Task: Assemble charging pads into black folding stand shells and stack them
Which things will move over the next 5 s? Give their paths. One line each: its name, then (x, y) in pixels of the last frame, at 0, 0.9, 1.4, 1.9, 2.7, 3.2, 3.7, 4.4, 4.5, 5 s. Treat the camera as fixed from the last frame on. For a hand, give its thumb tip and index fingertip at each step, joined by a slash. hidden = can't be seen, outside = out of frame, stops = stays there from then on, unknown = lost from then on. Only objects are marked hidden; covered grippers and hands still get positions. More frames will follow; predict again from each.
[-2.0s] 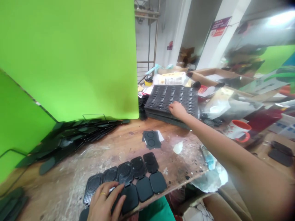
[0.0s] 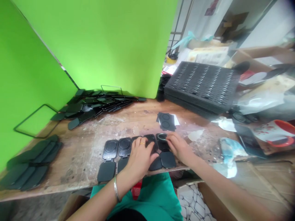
silver magnet ring: hidden hidden hidden hidden hidden hidden (182, 109) (149, 140) stops
left hand: (156, 154)/(154, 143) (161, 151)/(158, 139) (161, 152)/(158, 140) (162, 156)/(158, 143) (145, 156)/(148, 147) (138, 158)/(141, 151) (143, 159)/(146, 150) (148, 160)/(149, 150) (148, 160)/(149, 150) (143, 158)/(147, 149)
right hand: (169, 140)/(165, 141) (172, 140)/(167, 139) (168, 143)/(166, 140) (164, 142)/(163, 137) (210, 93)/(207, 94) (211, 91)/(211, 93) (187, 108)/(188, 109) (153, 144)/(151, 147) (153, 144)/(151, 147) (191, 102)/(187, 103)

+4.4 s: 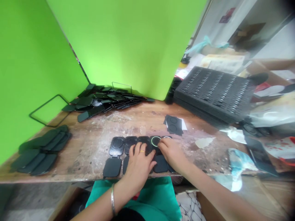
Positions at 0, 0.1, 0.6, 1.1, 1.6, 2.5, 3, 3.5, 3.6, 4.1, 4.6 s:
silver magnet ring: hidden hidden hidden hidden hidden (148, 139) (145, 142) stops
left hand: (154, 161)/(155, 151) (153, 161)/(155, 151) (148, 159)/(153, 149) (142, 157)/(143, 150) (139, 157)/(141, 149) (143, 163)/(144, 154) (143, 163)/(144, 155) (142, 162)/(144, 154) (142, 162)/(144, 154) (139, 157)/(142, 151) (135, 157)/(138, 152)
right hand: (160, 145)/(157, 148) (160, 146)/(157, 148) (203, 107)/(199, 108) (221, 102)/(219, 103) (225, 100)/(224, 100) (149, 139)/(152, 141) (149, 149)/(147, 151) (149, 148)/(146, 149) (156, 143)/(153, 144) (238, 106)/(236, 109) (233, 109)/(232, 112)

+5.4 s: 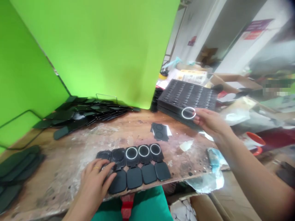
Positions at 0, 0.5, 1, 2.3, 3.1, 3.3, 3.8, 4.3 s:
silver magnet ring: (189, 113) (126, 146) (118, 157) stops
silver magnet ring: hidden hidden hidden hidden hidden hidden (201, 108) (127, 144)
left hand: (113, 171)/(114, 164) (117, 180)/(120, 169) (120, 181)/(121, 168) (115, 175)/(119, 167) (114, 174)/(118, 166) (114, 174)/(117, 166) (114, 175)/(118, 167) (100, 182)/(102, 169)
right hand: (194, 111)/(194, 112) (131, 151)/(132, 153) (121, 162)/(122, 166) (168, 115)/(166, 115) (206, 114)/(205, 114) (205, 114)/(204, 113) (206, 107)/(206, 111) (131, 148)/(131, 150)

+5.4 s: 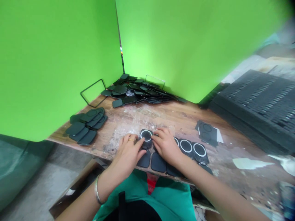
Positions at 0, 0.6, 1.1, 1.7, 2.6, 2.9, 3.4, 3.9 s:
backing sheet with black adhesive pads: (207, 133) (207, 133) (206, 130) (183, 140) (165, 153) (166, 162) (130, 126) (123, 128)
black adhesive cover pad: hidden hidden hidden hidden hidden (173, 140) (187, 148) (173, 150)
left hand: (143, 150)/(145, 140) (144, 143)/(142, 138) (167, 149)/(162, 159) (179, 145)/(179, 141) (165, 142)/(166, 150) (168, 144)/(161, 151) (125, 122)/(125, 124) (117, 127)/(116, 120)
right hand: (154, 140)/(150, 139) (180, 136)/(175, 134) (206, 139)/(208, 136) (193, 154)/(189, 146) (170, 147)/(165, 145) (173, 162)/(163, 152) (194, 153)/(193, 153) (177, 149)/(181, 140)

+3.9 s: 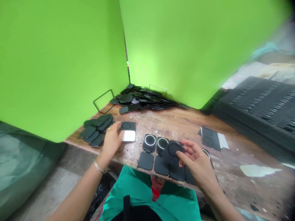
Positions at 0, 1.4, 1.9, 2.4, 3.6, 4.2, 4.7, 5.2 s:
black folding stand shell: (147, 152) (155, 163) (161, 167) (161, 168) (159, 166) stops
black adhesive cover pad: (173, 152) (173, 155) (174, 159) (173, 160) (170, 159) (169, 158) stops
left hand: (123, 130)/(122, 124) (160, 160)/(157, 157) (167, 164)/(165, 162) (167, 165)/(165, 161) (166, 161)/(163, 161) (163, 160)/(163, 159) stops
right hand: (176, 150)/(181, 143) (180, 150)/(181, 154) (180, 154)/(182, 157) (179, 154)/(181, 159) (176, 154)/(180, 160) (176, 154)/(180, 161) (177, 154)/(179, 160) (173, 153)/(178, 150)

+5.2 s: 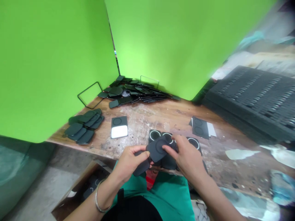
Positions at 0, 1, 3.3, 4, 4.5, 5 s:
black folding stand shell: (149, 159) (82, 119) hidden hidden hidden hidden
black adhesive cover pad: (158, 149) (88, 114) hidden hidden hidden hidden
left hand: (153, 153)/(153, 150) (82, 115)/(82, 119) (84, 162)/(80, 167) unknown
right hand: (164, 145)/(168, 141) (102, 144)/(108, 147) (119, 187)/(119, 190) (179, 203)/(176, 203) (183, 202)/(179, 201) (191, 209)/(184, 204)

